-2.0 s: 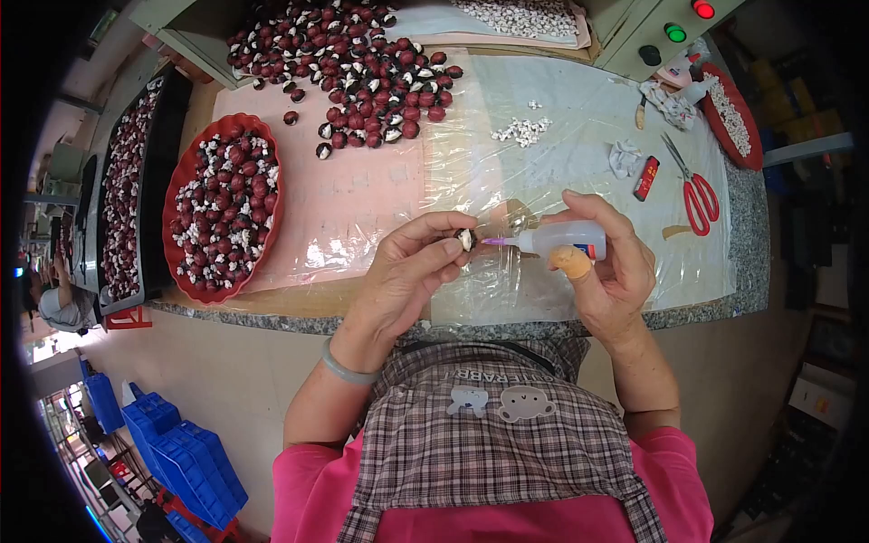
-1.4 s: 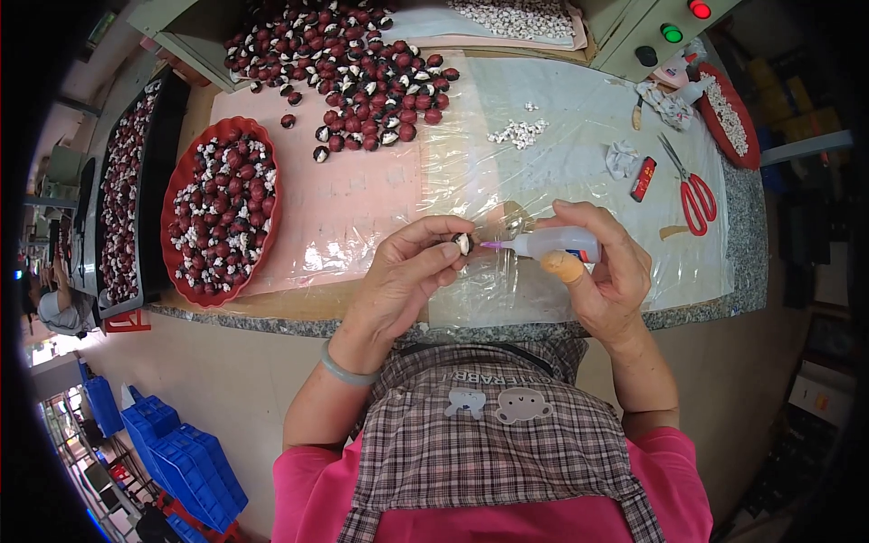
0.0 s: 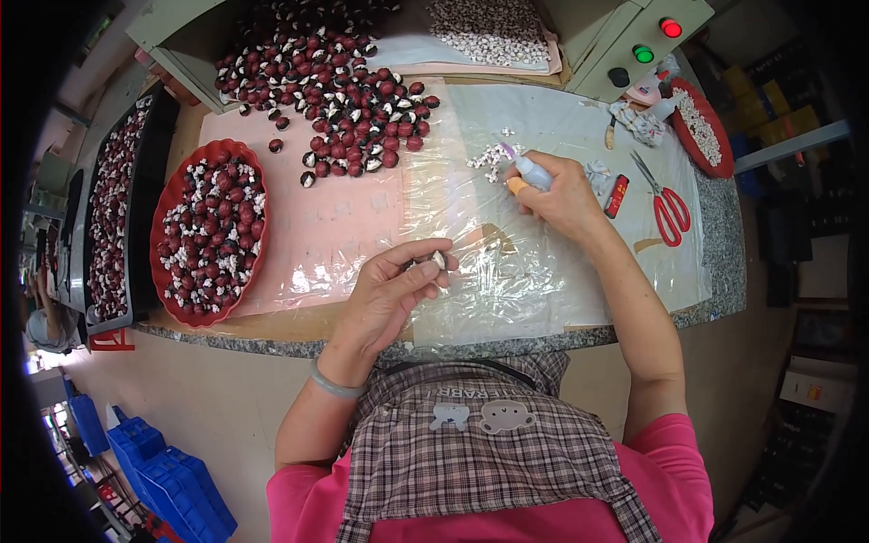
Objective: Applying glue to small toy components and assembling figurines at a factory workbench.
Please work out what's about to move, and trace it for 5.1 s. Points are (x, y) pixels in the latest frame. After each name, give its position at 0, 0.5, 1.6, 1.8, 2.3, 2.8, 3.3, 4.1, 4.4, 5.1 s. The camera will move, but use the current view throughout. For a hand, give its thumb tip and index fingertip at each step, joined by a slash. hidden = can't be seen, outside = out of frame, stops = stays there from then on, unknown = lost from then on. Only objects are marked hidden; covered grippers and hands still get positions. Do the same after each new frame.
glue bottle with purple nozzle: (532, 172) (524, 243) (515, 261) (526, 260) (525, 264) (526, 255) (550, 250) (535, 262) (553, 247) (508, 182)
maroon and black toy body: (439, 261) (444, 262) (429, 252) (341, 219) (362, 234) (387, 251) (413, 269) (414, 270) (408, 269) (402, 274)
maroon and black toy body: (372, 164) (372, 164) (372, 164) (372, 164) (393, 193) (416, 224) (448, 264) (451, 267) (443, 263) (436, 266)
small white toy part: hidden (478, 259) (430, 255) (338, 221) hidden hidden hidden hidden hidden hidden
left hand: (434, 264)/(446, 242) (443, 268)/(456, 245) (423, 253)/(438, 239) (372, 201)/(380, 202) (384, 174)/(379, 161) (403, 224)/(416, 206) (438, 265)/(448, 246) (442, 270)/(452, 250) (434, 264)/(446, 246) (430, 272)/(441, 247)
right hand: (515, 183)/(514, 174) (489, 260)/(485, 254) (477, 269)/(473, 240) (491, 269)/(486, 246) (490, 274)/(486, 256) (520, 261)/(516, 232) (552, 253)/(556, 208) (530, 267)/(540, 220) (545, 255)/(555, 212) (503, 187)/(500, 167)

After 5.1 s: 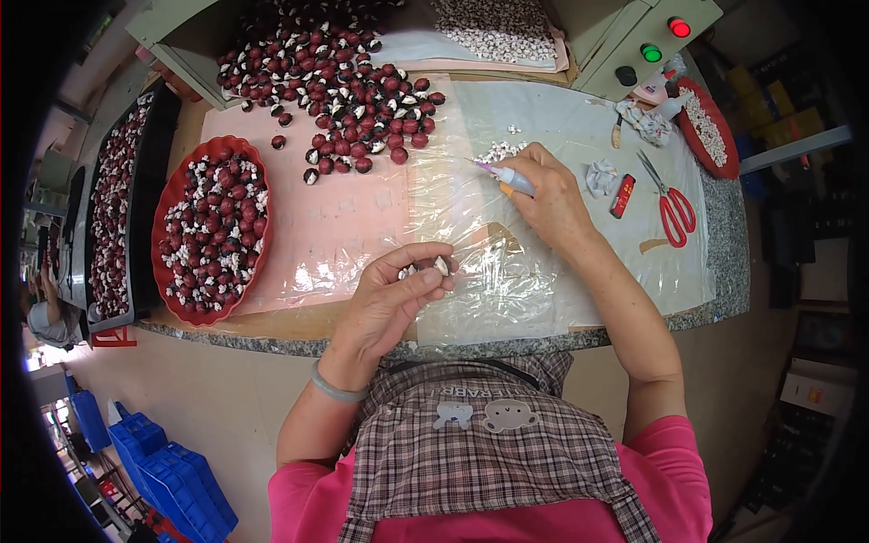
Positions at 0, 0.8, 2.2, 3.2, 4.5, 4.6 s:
glue bottle with purple nozzle: (515, 181) (534, 189) (516, 271) (532, 265) (553, 258) (553, 260)
maroon and black toy body: (407, 273) hidden (429, 281) hidden hidden hidden
maroon and black toy body: (441, 266) (446, 257) (462, 267) hidden hidden hidden
maroon and black toy body: (311, 175) (311, 175) (311, 175) (311, 175) (451, 263) (451, 263)
small white toy part: hidden (495, 201) (467, 264) hidden hidden hidden
left hand: (435, 271)/(447, 246) (440, 258)/(455, 242) (462, 277)/(465, 257) (296, 191)/(299, 167) (441, 269)/(454, 244) (441, 269)/(455, 244)
right hand: (509, 186)/(507, 166) (503, 203)/(497, 202) (481, 272)/(484, 259) (492, 273)/(491, 249) (550, 262)/(558, 215) (548, 266)/(558, 218)

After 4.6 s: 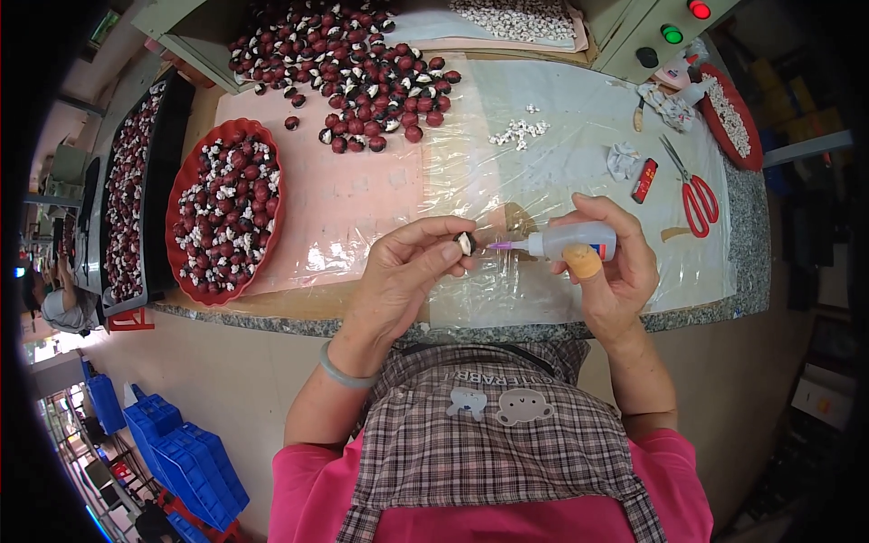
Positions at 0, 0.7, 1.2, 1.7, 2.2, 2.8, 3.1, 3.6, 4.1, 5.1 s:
glue bottle with purple nozzle: (570, 242) (555, 249) (569, 235) (569, 162) (541, 148) (558, 211) (571, 218) (614, 165) (550, 273) (640, 203)
maroon and black toy body: (464, 243) (466, 247) (465, 247) (462, 243) (463, 241) (468, 247) (462, 248) (471, 247) (477, 253) (489, 266)
crumpled white tissue: (622, 162) (622, 162) (622, 162) (622, 162) (622, 162) (622, 162) (622, 162) (619, 164) (497, 239) (610, 193)
left hand: (455, 249)/(469, 223) (458, 251)/(472, 228) (457, 250)/(469, 227) (454, 250)/(466, 226) (456, 249)/(468, 224) (458, 248)/(474, 227) (454, 252)/(468, 229) (462, 252)/(475, 231) (474, 254)/(491, 240) (483, 272)/(499, 246)
right hand: (565, 248)/(576, 198) (551, 254)/(559, 205) (561, 242)/(573, 200) (547, 174)/(550, 151) (534, 154)/(530, 140) (524, 226)/(516, 219) (539, 227)/(530, 213) (627, 178)/(626, 162) (520, 268)/(514, 246) (636, 205)/(632, 187)

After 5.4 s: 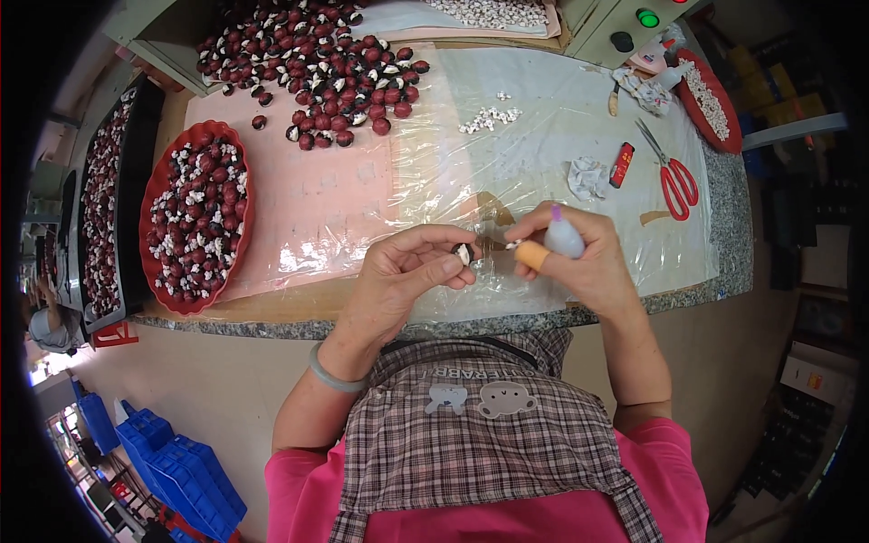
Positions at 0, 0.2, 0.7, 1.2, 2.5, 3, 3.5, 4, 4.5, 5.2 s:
glue bottle with purple nozzle: (563, 238) (536, 236) (524, 252) (527, 274) (526, 251) (541, 245) (531, 233) (546, 222) (539, 234) (554, 222)
maroon and black toy body: (463, 254) (463, 253) (465, 255) (468, 262) (424, 234) (392, 226) (360, 219) (380, 230) (403, 242) (401, 242)
maroon and black toy body: (323, 140) (323, 140) (323, 140) (323, 140) (323, 140) (321, 139) (377, 187) (432, 233) stops
small white toy part: (512, 244) (487, 246) (470, 253) (472, 260) (429, 233) hidden hidden hidden hidden hidden
left hand: (458, 261)/(471, 235) (459, 261)/(467, 232) (464, 265)/(469, 235) (467, 271)/(471, 241) (421, 243)/(428, 214) (326, 148)/(322, 132) (367, 194)/(382, 167) (419, 236)/(435, 211) (429, 246)/(438, 221) (423, 244)/(435, 217)
right hand: (527, 248)/(518, 234) (496, 252)/(494, 238) (485, 258)/(487, 245) (486, 267)/(485, 256) (481, 260)/(478, 227) (498, 249)/(494, 230) (512, 239)/(519, 204) (531, 230)/(544, 187) (534, 243)/(546, 182) (546, 228)/(558, 186)

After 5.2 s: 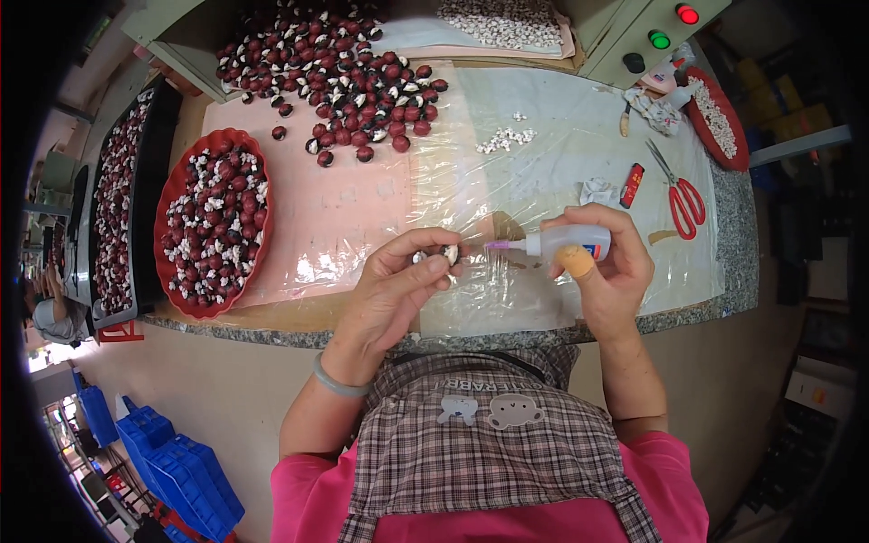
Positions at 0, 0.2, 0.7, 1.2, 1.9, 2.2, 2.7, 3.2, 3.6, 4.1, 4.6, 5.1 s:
glue bottle with purple nozzle: (568, 243) (587, 197) (526, 142) (512, 152) (553, 183) (556, 218) (535, 252) (527, 271) (524, 261) (554, 251) (550, 256) (548, 240)
maroon and black toy body: (420, 258) hidden hidden hidden hidden hidden (430, 276) (443, 285) hidden hidden hidden hidden
maroon and black toy body: (449, 254) (445, 254) (442, 253) (424, 252) (434, 246) (450, 254) (461, 264) (468, 268) (459, 264) hidden hidden hidden
maroon and black toy body: (364, 153) (364, 153) (364, 153) (364, 153) (364, 153) (364, 153) (364, 153) (364, 153) (364, 153) (364, 153) (367, 159) (434, 238)
small white toy part: hidden hidden hidden hidden (511, 190) (506, 229) (483, 261) (474, 267) (467, 262) hidden hidden hidden
left hand: (441, 260)/(453, 235) (436, 258)/(448, 232) (435, 258)/(449, 233) (407, 249)/(442, 230) (420, 247)/(443, 225) (447, 256)/(462, 236) (461, 270)/(475, 244) (471, 279)/(474, 253) (464, 276)/(470, 250) (273, 197)/(268, 165) (366, 167)/(367, 152) (416, 241)/(435, 216)
right hand: (560, 249)/(572, 209) (572, 209)/(585, 178) (513, 148)/(525, 133) (514, 160)/(511, 139) (519, 194)/(517, 187) (517, 238)/(509, 219) (494, 271)/(491, 254) (491, 273)/(499, 260) (480, 269)/(482, 254) (513, 259)/(511, 241) (511, 270)/(511, 244) (538, 243)/(538, 217)

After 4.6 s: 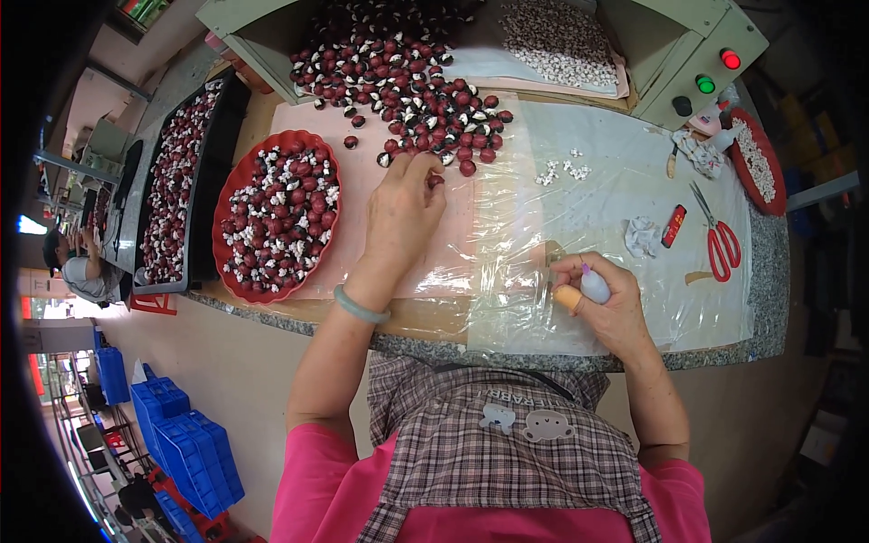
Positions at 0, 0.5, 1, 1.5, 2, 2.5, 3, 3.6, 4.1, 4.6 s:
glue bottle with purple nozzle: (593, 285) (594, 269) (599, 279) (591, 285) (586, 287) (617, 215) (566, 177) (582, 194) (589, 268) (567, 290)
maroon and black toy body: (434, 178) (492, 257) (506, 275) (510, 277) (510, 279) (500, 272) (501, 271) (502, 269) (512, 273) (516, 282)
small white toy part: hidden hidden hidden hidden hidden hidden hidden (552, 207) (541, 273) (522, 283)
left hand: (432, 185)/(434, 171) (476, 258)/(494, 237) (495, 274)/(509, 256) (499, 277)/(513, 260) (500, 278)/(513, 260) (490, 271)/(504, 251) (493, 272)/(508, 255) (493, 269)/(508, 252) (506, 276)/(517, 253) (512, 287)/(521, 265)
right hand: (556, 294)/(559, 271) (584, 271)/(586, 248) (586, 288)/(607, 236) (583, 289)/(599, 240) (571, 296)/(589, 249) (605, 224)/(618, 189) (560, 185)/(558, 171) (556, 214)/(555, 208) (554, 277)/(548, 265) (536, 293)/(541, 275)

